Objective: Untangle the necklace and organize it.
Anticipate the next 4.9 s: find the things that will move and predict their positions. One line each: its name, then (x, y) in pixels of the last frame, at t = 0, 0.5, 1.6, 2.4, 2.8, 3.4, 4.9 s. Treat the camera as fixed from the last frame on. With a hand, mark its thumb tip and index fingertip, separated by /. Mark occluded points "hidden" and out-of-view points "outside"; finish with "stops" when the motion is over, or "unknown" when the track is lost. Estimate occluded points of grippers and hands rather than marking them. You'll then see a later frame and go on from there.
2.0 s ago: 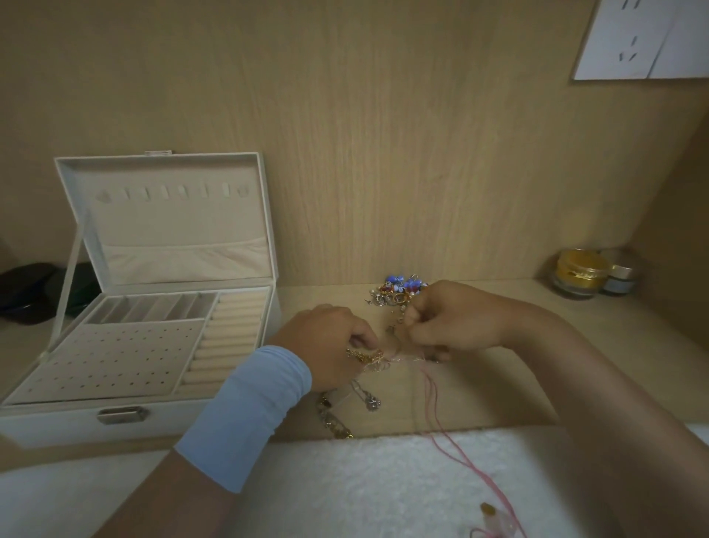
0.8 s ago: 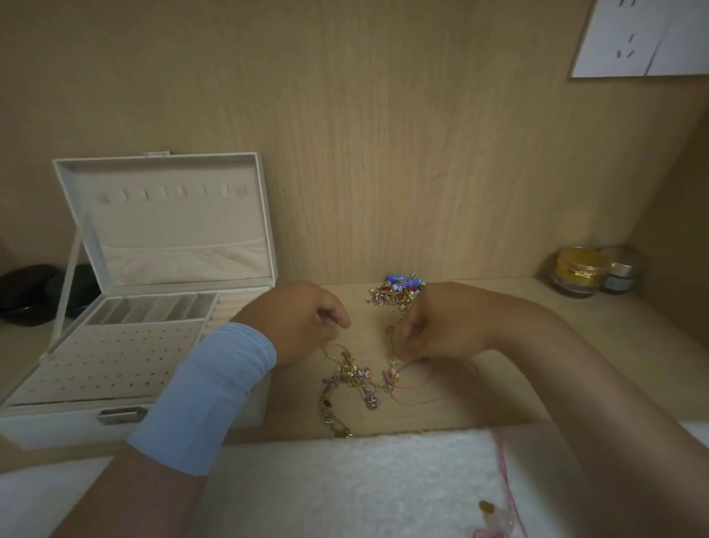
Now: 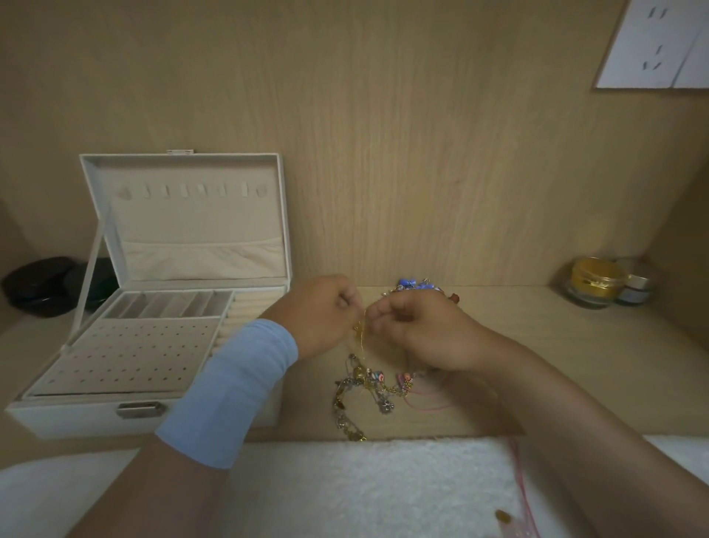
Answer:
gold necklace with pink pendant: (359, 349) (371, 296) (396, 338) (399, 329) (394, 346) (399, 341) (384, 347)
tangled silver charm necklace: (383, 397) (383, 397) (416, 373) (482, 380) (480, 372) stops
left hand: (358, 305)/(362, 313) (363, 263)/(366, 274) (358, 315)/(341, 325) (355, 297)/(339, 320) (345, 318)/(360, 309) (393, 324)/(401, 337) (341, 313)/(336, 332)
right hand: (377, 323)/(363, 323) (373, 303)/(371, 304) (402, 355)/(407, 356) (435, 349)/(440, 358) (417, 347)/(424, 358) (424, 358)/(408, 346) (438, 348)/(446, 355)

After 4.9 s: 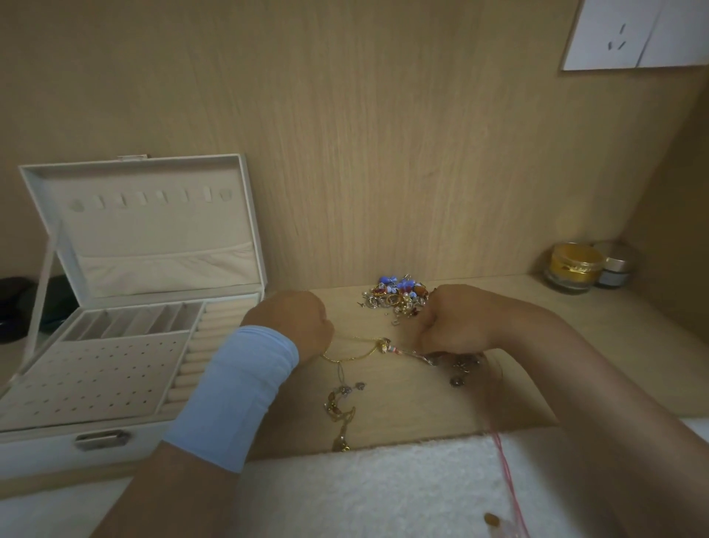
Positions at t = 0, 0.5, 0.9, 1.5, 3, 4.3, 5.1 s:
gold necklace with pink pendant: (366, 349) (385, 346) (381, 333) (374, 347) (360, 305) (504, 251) (542, 300)
left hand: (319, 318)/(315, 337) (379, 349)/(386, 344) (375, 326)/(377, 333) (373, 332)/(379, 342) (370, 303)/(378, 301) (456, 243)/(453, 259) (468, 285)/(464, 296)
right hand: (420, 346)/(429, 352) (392, 348)/(397, 352) (394, 336)/(388, 337) (383, 314)/(390, 329) (376, 284)/(373, 277) (515, 270)/(520, 278) (621, 314)/(585, 305)

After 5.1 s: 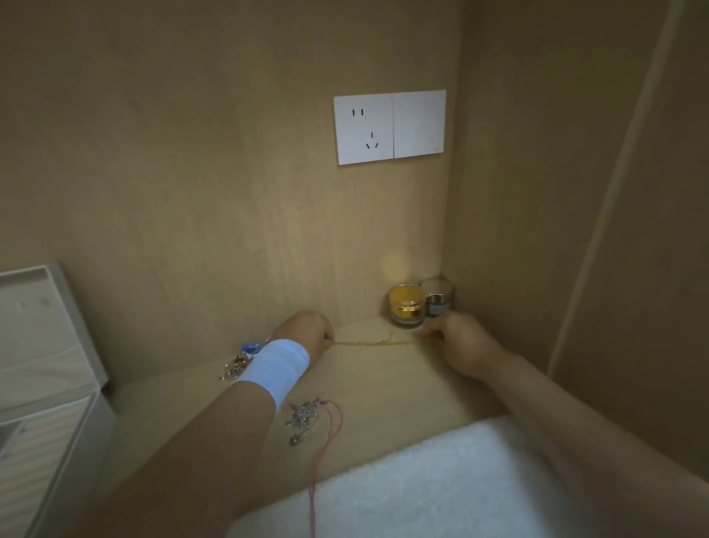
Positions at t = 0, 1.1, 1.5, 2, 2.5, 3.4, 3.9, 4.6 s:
thin gold chain: (167, 514) (167, 514) (159, 525) (145, 507) (98, 515) (98, 515) (157, 510) (99, 493)
thin silver chain: (183, 477) (183, 477) (201, 462) (216, 443) (226, 381) (245, 448) (247, 471) (253, 460)
left hand: (322, 338)/(324, 348) (166, 431)/(187, 432) (181, 489)/(167, 469) (156, 463)/(177, 451) (210, 414)/(217, 412) (194, 444)/(195, 452) (178, 494)/(195, 473) (160, 433)/(160, 439)
right hand: (443, 340)/(420, 336) (216, 444)/(199, 449) (206, 452)/(206, 455) (242, 413)/(235, 421) (225, 356)/(203, 364) (247, 435)/(250, 454) (226, 440)/(216, 447) (171, 451)/(168, 458)

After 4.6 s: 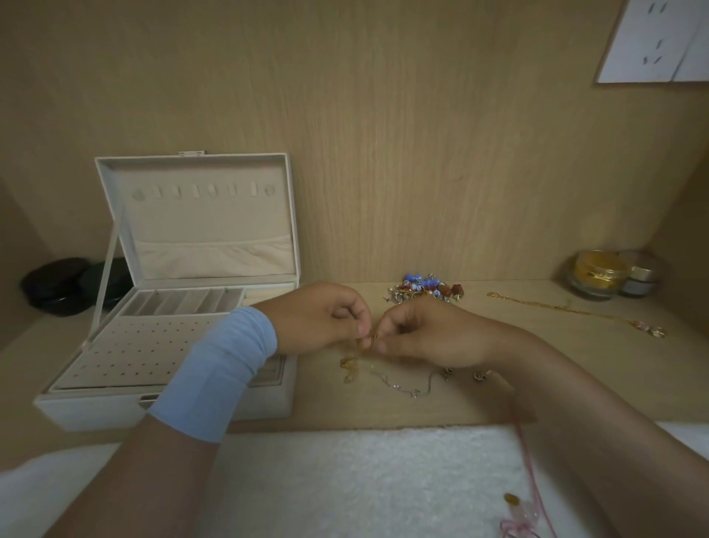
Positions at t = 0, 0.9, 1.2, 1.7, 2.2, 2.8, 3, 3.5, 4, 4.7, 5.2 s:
thin gold chain: (352, 362) (344, 343) (377, 319) (575, 281) (637, 301) (607, 320) (609, 319) (659, 339) stops
thin silver chain: (408, 387) (408, 387) (408, 387) (408, 387) (408, 387) (408, 387) (408, 387) (408, 387) (424, 377) (453, 312) (565, 304)
left hand: (366, 329)/(368, 334) (364, 298)/(373, 309) (384, 289)/(395, 302) (546, 255)/(530, 268) (542, 280)/(543, 300) (507, 304)/(510, 306) (507, 305)/(507, 305) (427, 340)/(434, 345) (417, 391)/(417, 379) (429, 329)/(438, 341) (474, 301)/(468, 316)
right hand: (374, 348)/(375, 353) (412, 259)/(405, 268) (471, 254)/(459, 262) (530, 271)/(508, 266) (631, 301)/(655, 316) (631, 327)/(615, 326) (633, 326)/(612, 323) (485, 341)/(472, 336) (444, 372)/(447, 370) (476, 292)/(466, 291) (599, 304)/(595, 307)

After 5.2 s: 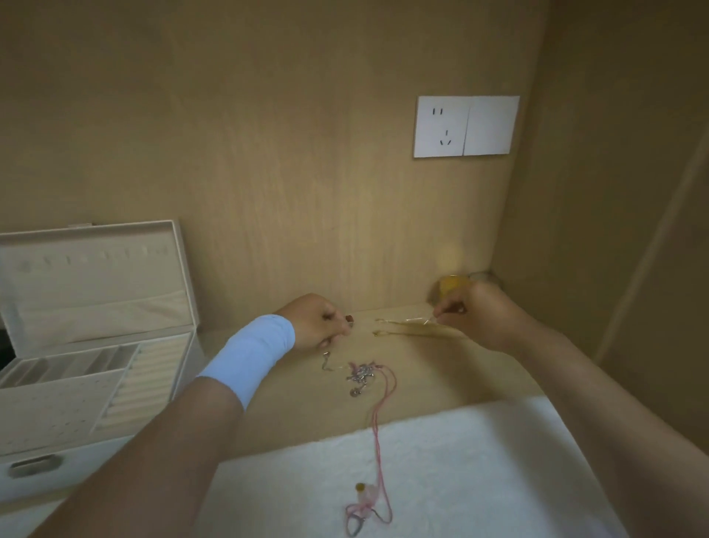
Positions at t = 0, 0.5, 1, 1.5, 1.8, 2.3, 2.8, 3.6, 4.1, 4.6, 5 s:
thin silver chain: (399, 322) (438, 343) (421, 345) (394, 348) stops
tangled silver charm necklace: (361, 375) (361, 375) (361, 375) (361, 375) (361, 378) (350, 383) (311, 401) (298, 389) (303, 380) (309, 387) (304, 388)
pink cord pendant necklace: (377, 455) (377, 455) (377, 455) (377, 455) (377, 455) (377, 455) (377, 466) (373, 471) (378, 469) stops
left hand: (347, 328)/(342, 342) (385, 340)/(387, 342) (340, 342)/(350, 341) (308, 361)/(311, 368) (312, 354)/(318, 355) (333, 398)/(339, 394) (304, 401)/(301, 391) (290, 390)/(292, 388) (288, 365)/(294, 372) (285, 367)/(291, 383) (278, 361)/(280, 380)
right hand: (439, 318)/(436, 321) (485, 345)/(486, 347) (408, 334)/(398, 331) (352, 370)/(350, 361) (368, 369)/(360, 359) (364, 385)/(354, 378) (330, 391)/(328, 385) (302, 390)/(297, 391) (316, 368)/(314, 374) (326, 362)/(319, 368) (314, 376)/(306, 377)

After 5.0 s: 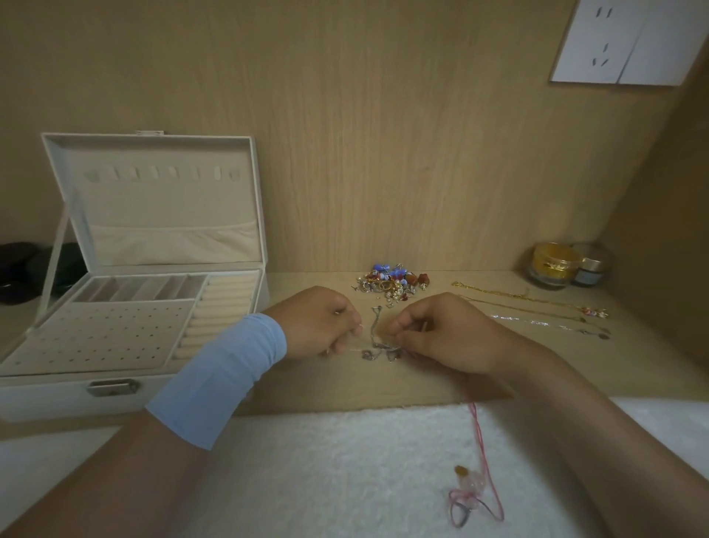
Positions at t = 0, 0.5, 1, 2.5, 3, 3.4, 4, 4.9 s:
tangled silver charm necklace: (382, 347) (386, 366) (389, 356) (381, 339) (368, 335) (369, 338) (369, 340) (379, 347)
pink cord pendant necklace: (480, 455) (477, 438) stops
left hand: (356, 313)/(358, 335) (349, 382)/(341, 388) (372, 342)/(371, 345) (342, 300)/(351, 309) (332, 307)/(344, 322) (325, 295)/(339, 299) (338, 262)/(339, 274) (296, 215)/(302, 229)
right hand: (395, 336)/(387, 335) (383, 333)/(371, 334) (408, 332)/(408, 336) (362, 302)/(369, 308) (372, 290)/(364, 296) (370, 284)/(366, 294) (374, 311)/(366, 320) (368, 318)/(369, 329)

